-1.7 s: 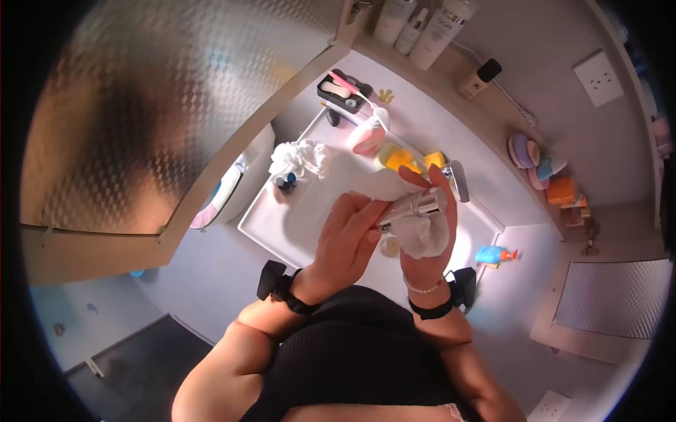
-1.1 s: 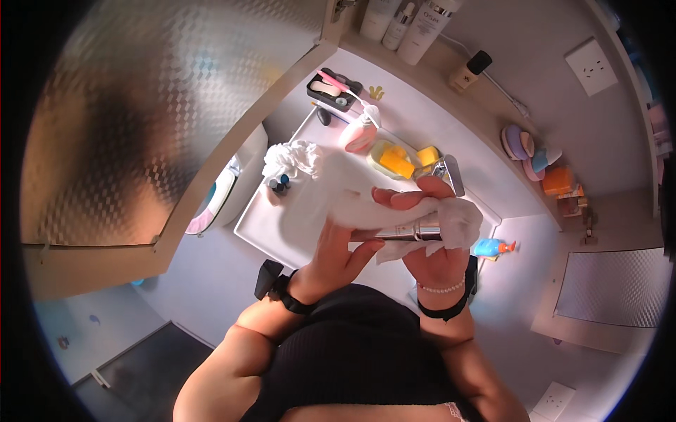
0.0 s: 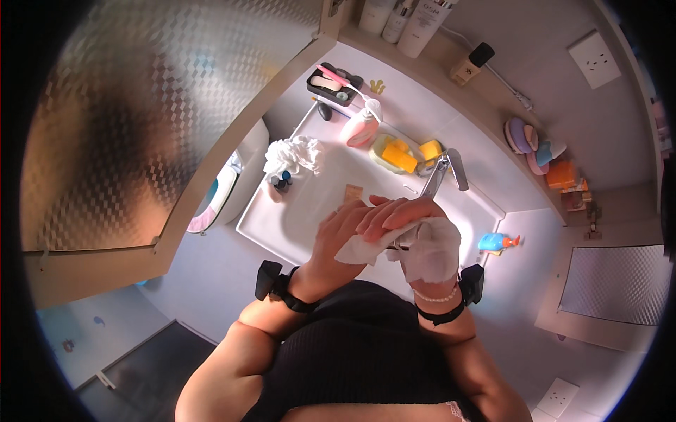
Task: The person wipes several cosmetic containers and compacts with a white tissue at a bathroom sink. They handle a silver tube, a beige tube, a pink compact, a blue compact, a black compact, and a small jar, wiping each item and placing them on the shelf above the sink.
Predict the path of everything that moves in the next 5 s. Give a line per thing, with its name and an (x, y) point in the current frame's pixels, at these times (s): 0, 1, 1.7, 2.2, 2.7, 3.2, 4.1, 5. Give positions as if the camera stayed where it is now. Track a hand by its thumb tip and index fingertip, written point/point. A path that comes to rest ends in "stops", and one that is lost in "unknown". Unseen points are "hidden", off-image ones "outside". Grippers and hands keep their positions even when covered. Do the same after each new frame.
silver tube: (397, 243) (392, 233) (439, 210) (434, 185) (445, 203) (446, 194) (395, 183) (376, 179)
white tissue: (423, 245) (427, 233) (413, 215) (407, 217) (450, 209) (407, 231) (387, 232) (403, 228)
left hand: (385, 237)/(384, 218) (387, 249)/(392, 199) (395, 245)/(400, 227) (385, 232)/(393, 223) (391, 240)/(388, 243) (389, 243)/(402, 213) (381, 190)/(393, 183) (360, 181)/(379, 153)
right hand: (412, 239)/(386, 221) (396, 235)/(375, 212) (459, 202)/(424, 177) (396, 214)/(395, 190) (463, 195)/(449, 171) (399, 227)/(387, 200) (382, 231)/(374, 218) (390, 218)/(370, 216)

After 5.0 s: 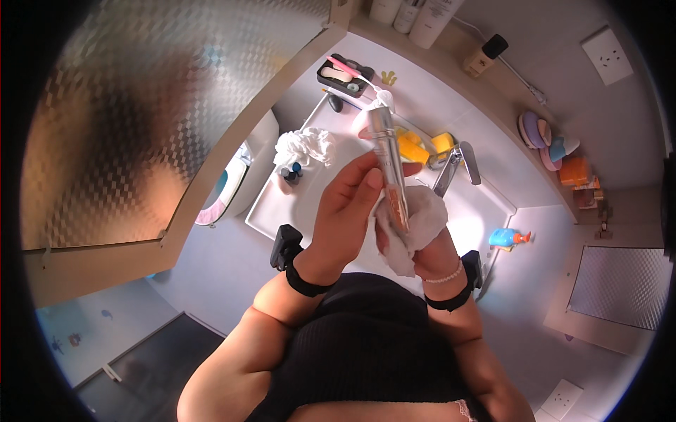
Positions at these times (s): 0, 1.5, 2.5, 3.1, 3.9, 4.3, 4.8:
silver tube: (390, 171) (402, 191) (425, 200) (418, 229) (403, 212) (421, 208) (416, 224)
white tissue: (416, 222) (433, 203) (449, 206) (473, 213) (463, 199) (438, 220) (468, 192)
left hand: (373, 173)/(392, 145) (386, 192)/(394, 166) (418, 226)/(417, 193) (404, 218)/(428, 207) (388, 228)/(426, 199) (411, 233)/(414, 202) (406, 229)/(420, 240)
right hand: (402, 212)/(382, 209) (408, 212)/(419, 165) (444, 198)/(418, 179) (477, 197)/(444, 163) (483, 183)/(448, 141) (411, 216)/(423, 148) (488, 189)/(457, 137)

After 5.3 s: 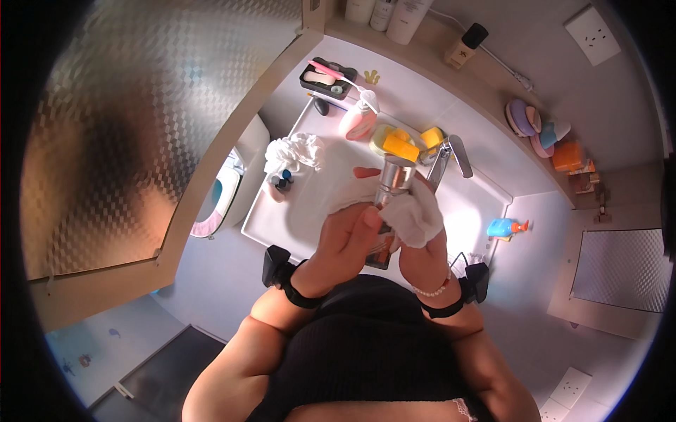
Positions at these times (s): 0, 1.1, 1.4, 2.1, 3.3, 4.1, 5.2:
silver tube: (388, 206) (341, 165) (348, 167) (369, 182) (370, 177) (355, 189) (451, 5)
white tissue: (410, 216) (393, 222) (404, 227) (398, 214) (400, 215) (374, 207) (441, 41)
left hand: (371, 206)/(387, 228) (329, 171)/(349, 173) (337, 194)/(360, 146) (376, 208)/(378, 172) (372, 202)/(373, 173) (368, 212)/(356, 186) (419, 103)/(410, 66)
right hand: (389, 214)/(392, 164) (390, 221)/(381, 213) (404, 212)/(401, 193) (373, 225)/(379, 176) (382, 215)/(386, 194) (371, 207)/(369, 186) (447, 33)/(460, 25)

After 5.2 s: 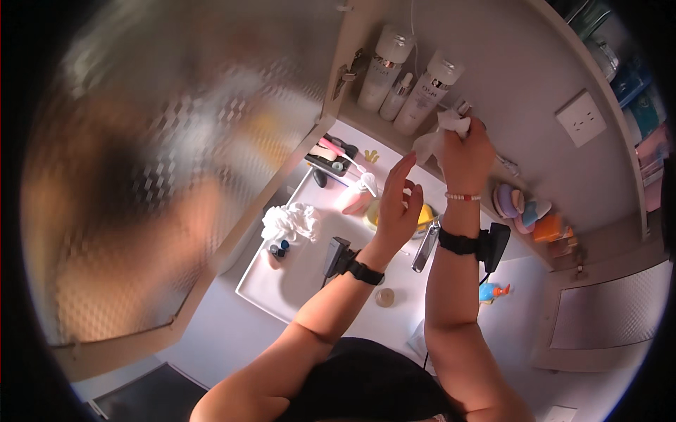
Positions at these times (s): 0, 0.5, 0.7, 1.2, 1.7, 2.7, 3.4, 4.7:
silver tube: (461, 113) (446, 106) (449, 111) (446, 107) (442, 111) stops
white tissue: (441, 133) (429, 132) (425, 137) (426, 132) (423, 135) (441, 155) (436, 155) (371, 283)
foundation bottle with black cap: (465, 137) (465, 137) (465, 137) (465, 137) (466, 138) (452, 130) (445, 125) (445, 128)
left hand: (416, 192)/(412, 158) (411, 181)/(406, 142) (410, 183)/(406, 143) (410, 185)/(408, 146) (406, 184)/(409, 146) (425, 176)/(427, 146) (425, 176)/(421, 146) (348, 280)/(347, 279)
right hand: (448, 126)/(461, 116) (425, 132)/(440, 119) (421, 142)/(435, 131) (425, 134)/(439, 122) (426, 140)/(439, 124) (440, 160)/(450, 149) (435, 161)/(445, 142) (371, 280)/(367, 276)

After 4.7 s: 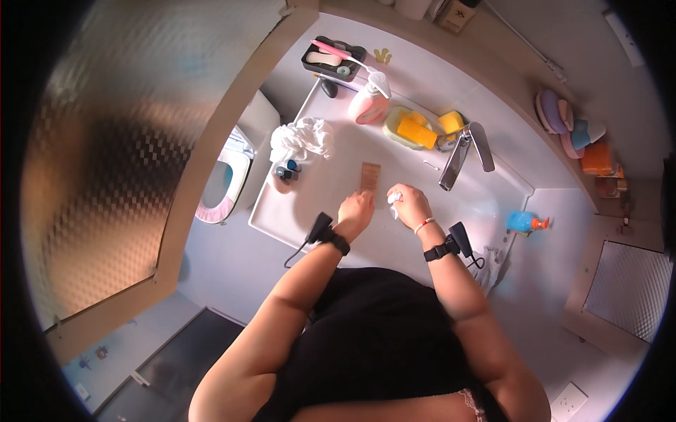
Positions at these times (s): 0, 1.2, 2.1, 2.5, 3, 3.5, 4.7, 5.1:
white tissue: (395, 203) (393, 214) (440, 209) (426, 232) (433, 227) (454, 234) (458, 235) (450, 240)
beige tube: (369, 180) (400, 157) (421, 194) (441, 176) (464, 169) (446, 198) (431, 197) (444, 213)
left hand: (371, 199)/(370, 198) (392, 207)/(387, 170) (377, 243)/(396, 201) (389, 224)/(400, 180) (403, 218)/(398, 160) (380, 244)/(429, 223) (354, 220)/(418, 227) (366, 253)/(422, 245)
right hand: (395, 198)/(391, 194) (383, 216)/(395, 158) (447, 208)/(437, 165) (419, 233)/(430, 196) (429, 226)/(440, 189) (434, 231)/(495, 160) (432, 239)/(451, 174) (413, 240)/(441, 206)

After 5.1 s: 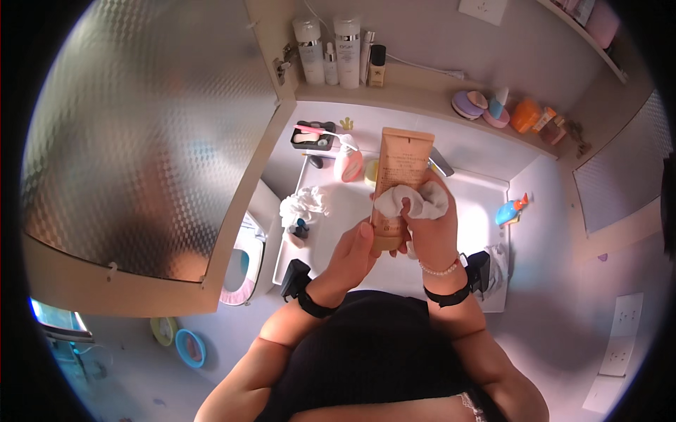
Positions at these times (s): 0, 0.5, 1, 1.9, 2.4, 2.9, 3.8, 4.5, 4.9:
white tissue: (412, 202) (456, 180) (447, 196) (432, 204) (360, 250) (385, 227) (401, 91) (408, 212) (398, 256)
beige tube: (399, 186) (407, 204) (402, 230) (392, 237) (326, 198) (352, 176) (408, 69) stops
left hand: (358, 223)/(400, 220) (366, 234)/(410, 227) (380, 229)/(418, 231) (365, 237)/(408, 235) (293, 212)/(328, 181) (351, 193)/(335, 160) (393, 159)/(392, 139) (380, 207)/(372, 190) (389, 252)/(388, 247)
right hand: (386, 206)/(398, 185) (440, 173)/(438, 158) (428, 200)/(427, 187) (415, 206)/(412, 197) (346, 251)/(346, 196) (375, 227)/(375, 195) (396, 91)/(407, 82) (403, 213)/(401, 198) (402, 250)/(398, 241)

